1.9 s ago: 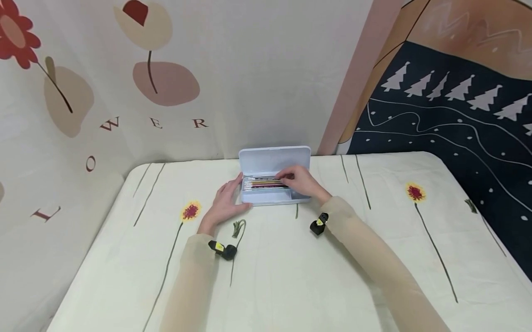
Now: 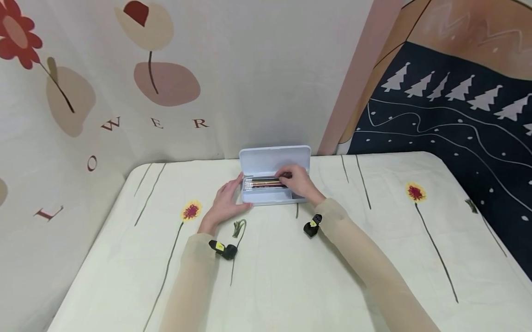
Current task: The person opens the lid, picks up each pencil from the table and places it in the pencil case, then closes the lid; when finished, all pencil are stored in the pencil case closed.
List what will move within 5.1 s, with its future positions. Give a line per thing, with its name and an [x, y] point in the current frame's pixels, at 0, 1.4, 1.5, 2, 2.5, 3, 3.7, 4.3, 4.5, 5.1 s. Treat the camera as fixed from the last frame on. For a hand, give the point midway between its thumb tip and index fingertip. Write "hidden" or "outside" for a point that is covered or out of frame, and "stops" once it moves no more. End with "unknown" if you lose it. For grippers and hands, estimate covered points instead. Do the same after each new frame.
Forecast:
light blue pencil case: [276, 176] [276, 176] [276, 176] [276, 176] [277, 179] [277, 183] [277, 187] stops
right hand: [271, 178] [306, 153] [305, 151] [302, 153] [304, 157] [308, 166] [308, 178] [305, 184] stops

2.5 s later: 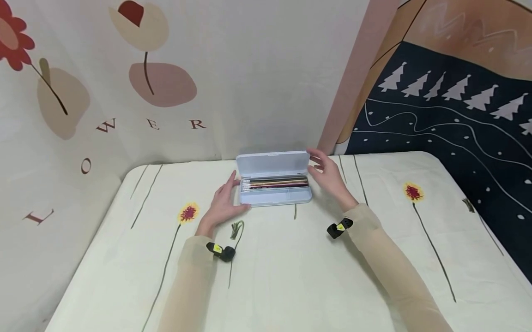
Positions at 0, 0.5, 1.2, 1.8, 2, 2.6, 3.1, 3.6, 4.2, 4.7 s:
right hand: [302, 158] [305, 166] [306, 179] [303, 185] [302, 185] [300, 185] [292, 186] [276, 185] stops

